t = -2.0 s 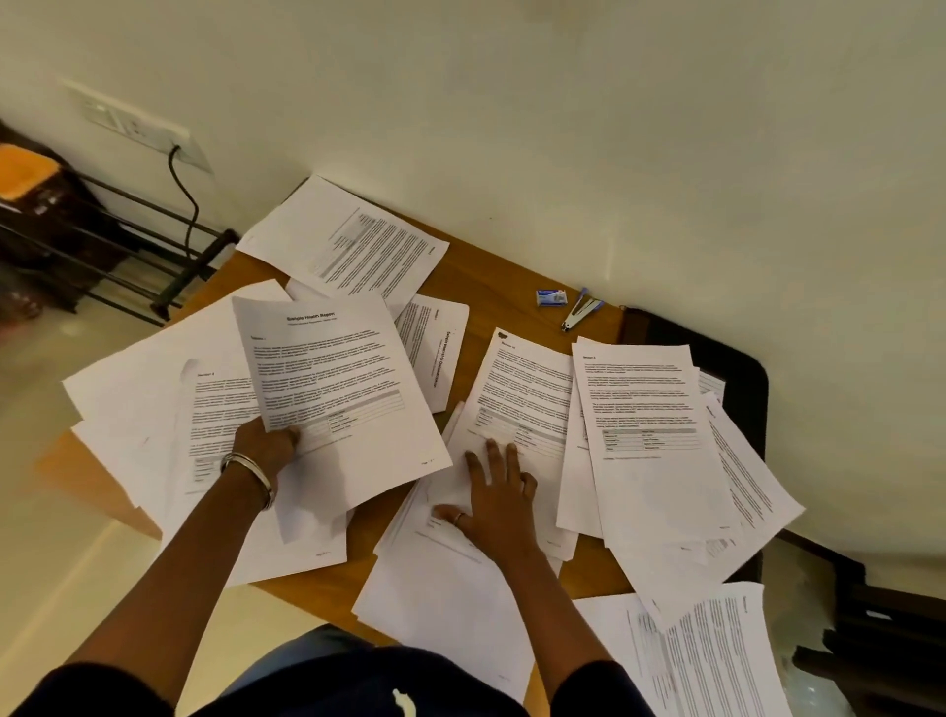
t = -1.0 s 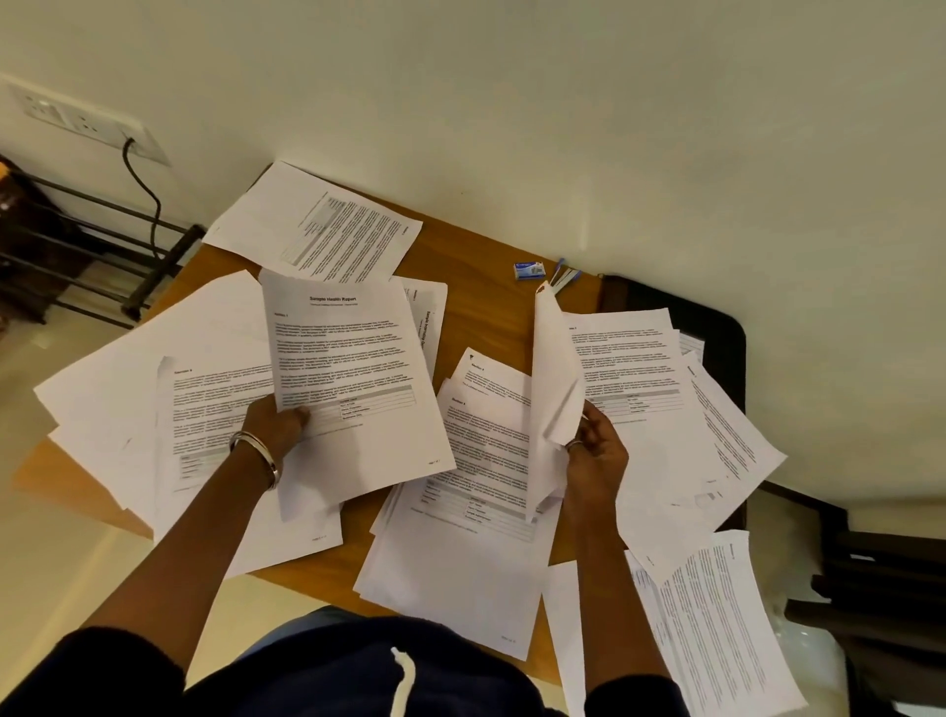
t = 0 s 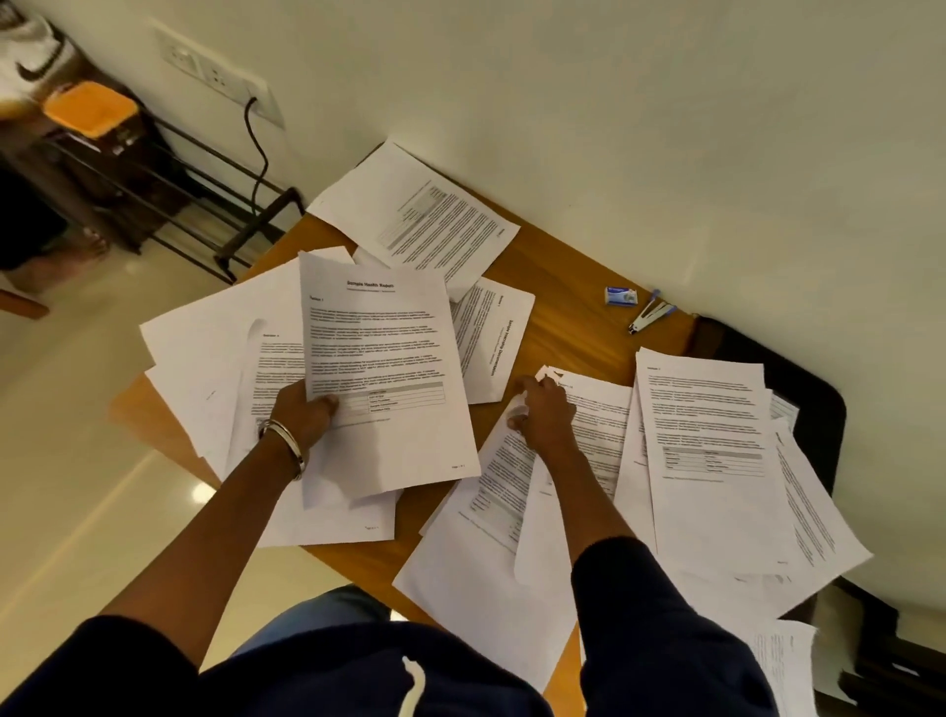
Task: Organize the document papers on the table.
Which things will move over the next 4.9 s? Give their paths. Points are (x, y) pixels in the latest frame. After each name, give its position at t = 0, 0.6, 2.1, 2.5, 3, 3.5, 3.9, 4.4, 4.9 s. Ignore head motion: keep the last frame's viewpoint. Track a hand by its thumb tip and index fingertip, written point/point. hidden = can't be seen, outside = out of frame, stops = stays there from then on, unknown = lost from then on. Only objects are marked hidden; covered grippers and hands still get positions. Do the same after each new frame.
Sample Health Report paper stack: (387, 377) (402, 365) (421, 327) (552, 400) (598, 453) (598, 445) (541, 413) (528, 410) (527, 411)
printed sheet with dark corner mark: (579, 473) (579, 493) (573, 485) (590, 552) stops
printed sheet with text and table: (709, 461) (709, 461) (709, 461) (709, 461) (709, 461) (709, 461) (710, 470) (595, 415) (595, 415)
printed sheet with bent corner: (810, 525) (810, 525) (810, 525) (810, 525) (810, 525) (810, 525) (810, 525) (712, 517) (710, 510)
printed sheet with text and table: (776, 665) (776, 665) (776, 665) outside outside outside stops
printed sheet with text and table: (488, 547) (503, 545) (492, 607) stops
left hand: (332, 395)/(331, 375) (357, 384)/(353, 365) (398, 362)/(391, 343) (515, 418)/(512, 392) (562, 468)/(551, 435) (564, 468)/(557, 430) (508, 443)/(491, 417) (499, 438)/(485, 413) (496, 436)/(481, 414)
right hand: (509, 416)/(516, 385) (574, 441)/(566, 435) (612, 470)/(648, 448) (646, 634)/(692, 670) (677, 690)/outside (769, 612)/(779, 601) (682, 520)/(707, 505) (715, 541)/(729, 504) (729, 542)/(784, 574)

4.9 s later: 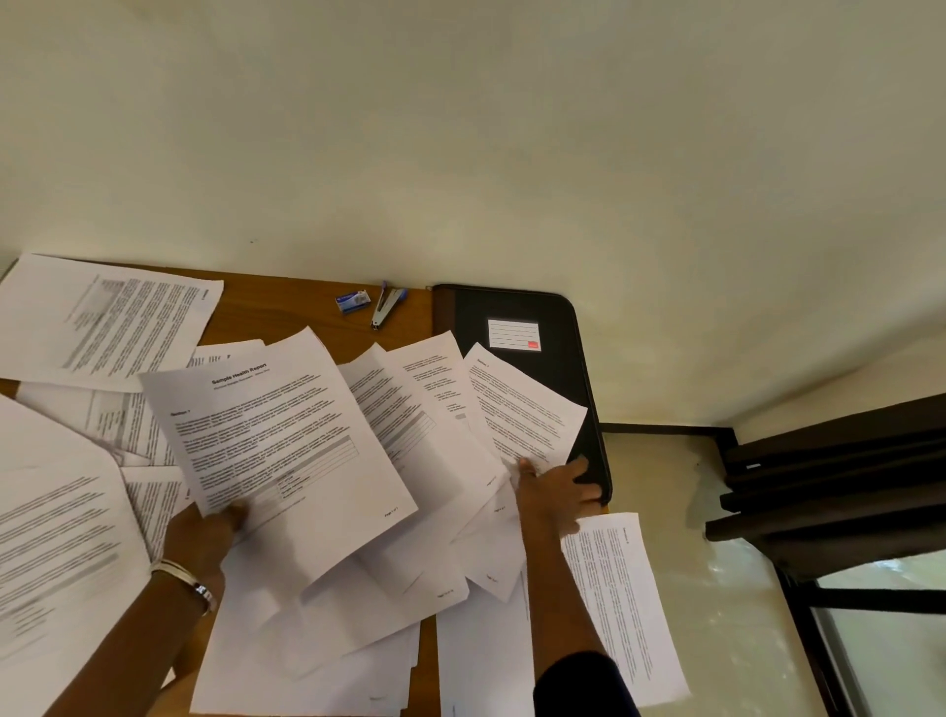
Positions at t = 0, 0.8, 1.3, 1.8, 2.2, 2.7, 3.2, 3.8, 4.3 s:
Sample Health Report paper stack: (281, 455) hidden hidden (320, 446) (387, 483) (382, 506) (394, 490) (501, 377) (501, 399)
printed sheet with bent corner: (514, 444) (534, 422) (508, 433) (437, 491) (467, 560) hidden hidden hidden hidden
right hand: (520, 464)/(573, 464) (601, 401)/(593, 386) (586, 415)/(578, 399) (494, 432)/(483, 440) (511, 404)/(500, 414) (518, 402)/(519, 385) (555, 404)/(516, 403) (569, 420)/(591, 398) (562, 431)/(570, 415)

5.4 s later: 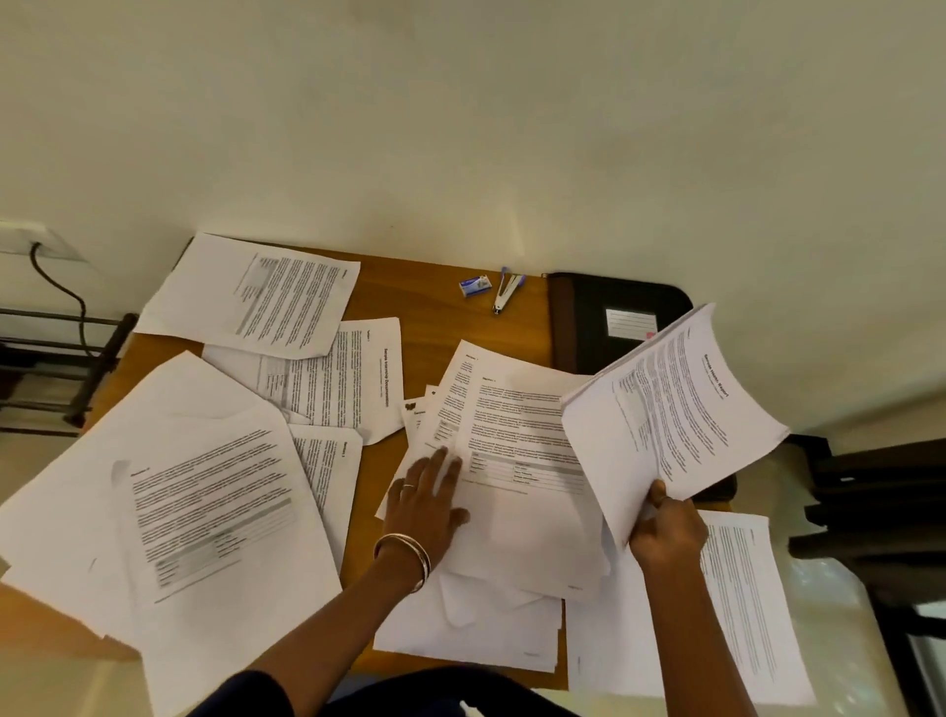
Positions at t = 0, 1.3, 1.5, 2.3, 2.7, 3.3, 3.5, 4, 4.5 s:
Sample Health Report paper stack: (662, 417) (664, 419) (684, 422) (610, 405) (642, 398) (643, 400) (647, 398) (610, 386) (643, 381)
printed sheet with dark corner mark: (480, 594) (480, 594) (480, 594) (463, 484) (515, 457) (533, 477) stops
printed sheet with text and table: (529, 476) (528, 462) (557, 457) (549, 493) (593, 504) (713, 504) stops
printed sheet with text and table: (448, 414) (449, 453) (484, 421) (489, 458) (545, 460) hidden hidden hidden hidden
printed sheet with text and table: (458, 628) (458, 628) (458, 628) (458, 628) (458, 628) (462, 547) (451, 533) (414, 461) (461, 437)
left hand: (458, 530)/(450, 471) (433, 450)/(424, 441) (481, 477)/(478, 461) (451, 474)/(427, 463) (496, 454)/(485, 432) (438, 495)/(401, 481) (418, 482)/(401, 477) (398, 385)/(395, 366) (374, 389)/(391, 369)
right hand: (646, 485)/(655, 472) (648, 478)/(659, 470) (661, 476)/(670, 471) (620, 463)/(628, 450) (639, 459)/(649, 444) (622, 451)/(630, 442) (621, 448)/(622, 446) (602, 449)/(608, 434) (625, 440)/(625, 425)

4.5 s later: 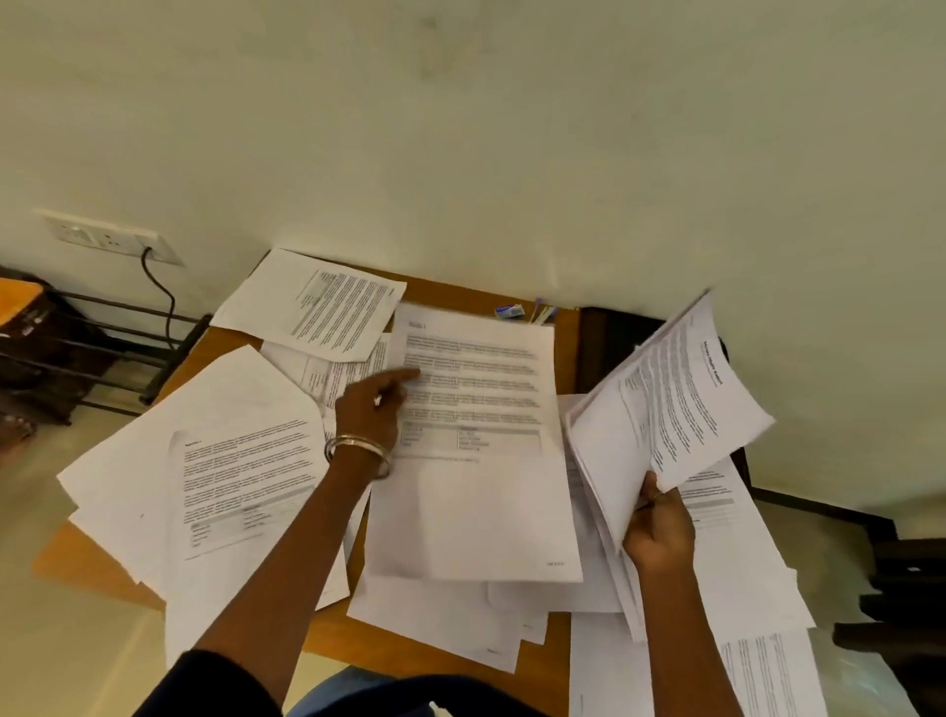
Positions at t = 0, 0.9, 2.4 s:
Sample Health Report paper stack: (661, 414) (508, 489) (507, 418)
left hand: (398, 387)/(416, 371) (468, 455)/(438, 420) (461, 453)/(443, 430)
right hand: (638, 471)/(640, 457) (569, 496)/(577, 462) (565, 469)/(582, 444)

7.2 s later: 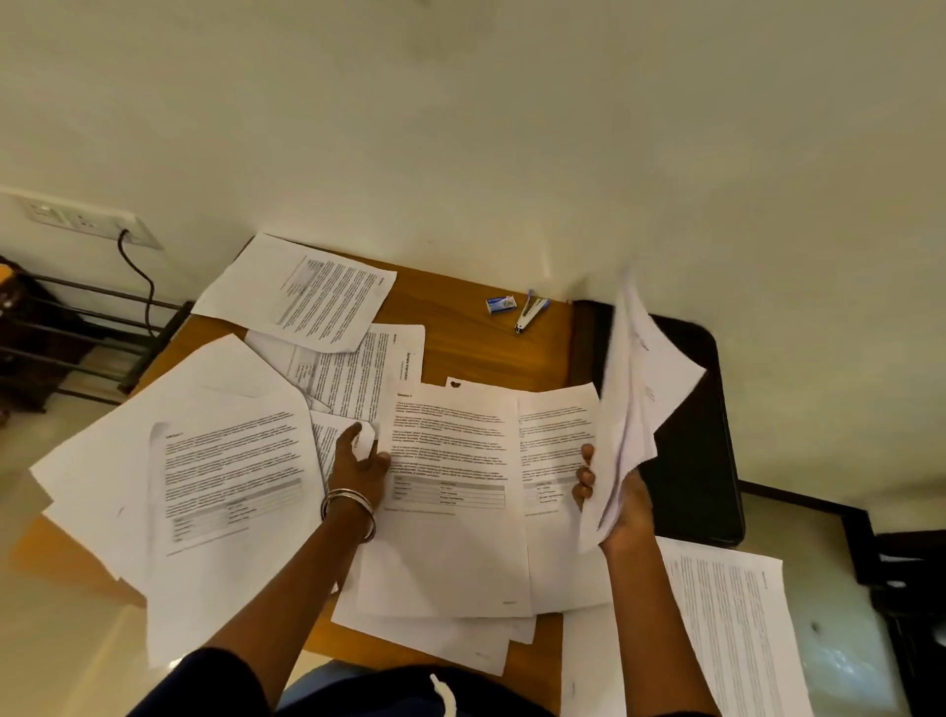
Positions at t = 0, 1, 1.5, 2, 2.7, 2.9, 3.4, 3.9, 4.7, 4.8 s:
Sample Health Report paper stack: (633, 407) (500, 383) (487, 391) (487, 388) (483, 394) (484, 395) (495, 478) (504, 564) (510, 557) (502, 539)
left hand: (385, 452)/(371, 427) (426, 397)/(417, 355) (421, 384)/(402, 356) (401, 399)/(395, 373) (399, 350)/(400, 340) (396, 347)/(400, 344) (427, 368)/(433, 366) (466, 448)/(469, 458) (463, 542)/(470, 539) (453, 535)/(458, 532)
right hand: (597, 458)/(583, 450) (550, 422)/(569, 389) (549, 416)/(575, 385) (546, 422)/(566, 393) (589, 369)/(586, 355) (600, 361)/(588, 347) (619, 380)/(609, 375) (613, 484)/(610, 484) (584, 498)/(578, 495) (563, 515)/(558, 502)

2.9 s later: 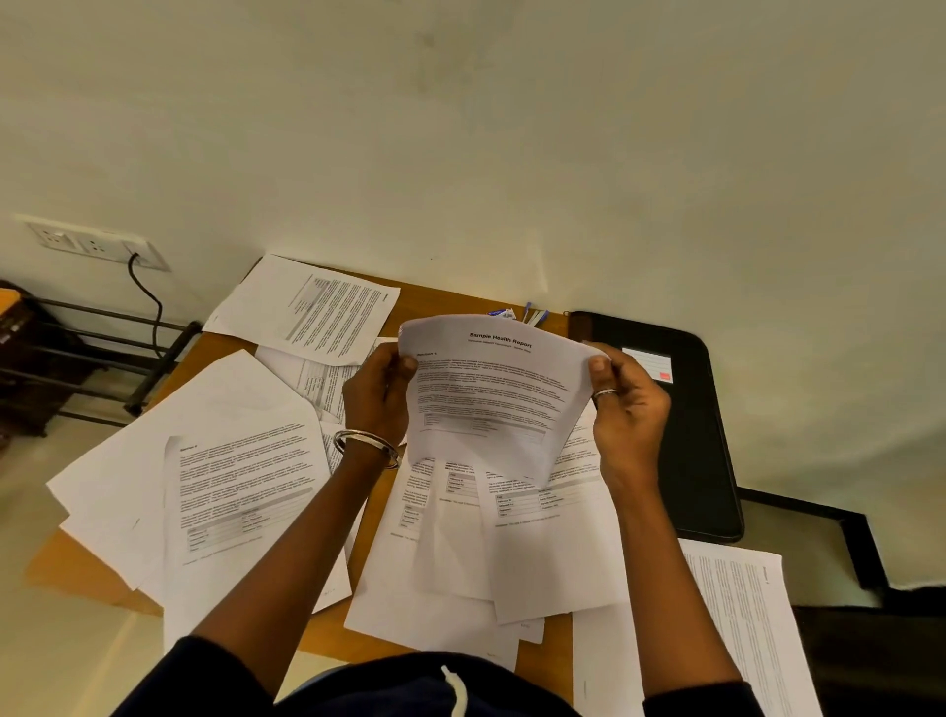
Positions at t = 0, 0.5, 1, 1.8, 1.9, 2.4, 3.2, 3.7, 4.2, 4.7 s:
Sample Health Report paper stack: (492, 396) (504, 475) (513, 562) (518, 557) (510, 539) (385, 495) (336, 439) (336, 431) (348, 428) (466, 468)
printed sheet with dark corner mark: (455, 525) (455, 525) (455, 525) (455, 525) (455, 525) (455, 525) (422, 425) (438, 412) (433, 435) hidden
printed sheet with text and table: (550, 517) (550, 517) (550, 517) (550, 517) (550, 517) (565, 499) (598, 491) stops
left hand: (408, 354)/(410, 352) (437, 373)/(443, 371) (474, 450)/(477, 460) (473, 543)/(479, 540) (463, 536)/(468, 534) (328, 512)/(322, 505) (292, 456)/(287, 450) (289, 447)/(289, 438) (310, 446)/(304, 439) (430, 478)/(418, 460)
right hand: (599, 360)/(588, 348) (617, 379)/(608, 375) (615, 482)/(612, 483) (588, 497)/(582, 495) (568, 515)/(563, 502) (473, 508)/(482, 476) (436, 519)/(476, 462) (498, 489)/(524, 452) (461, 524)/(465, 488) (665, 591)/(731, 622)

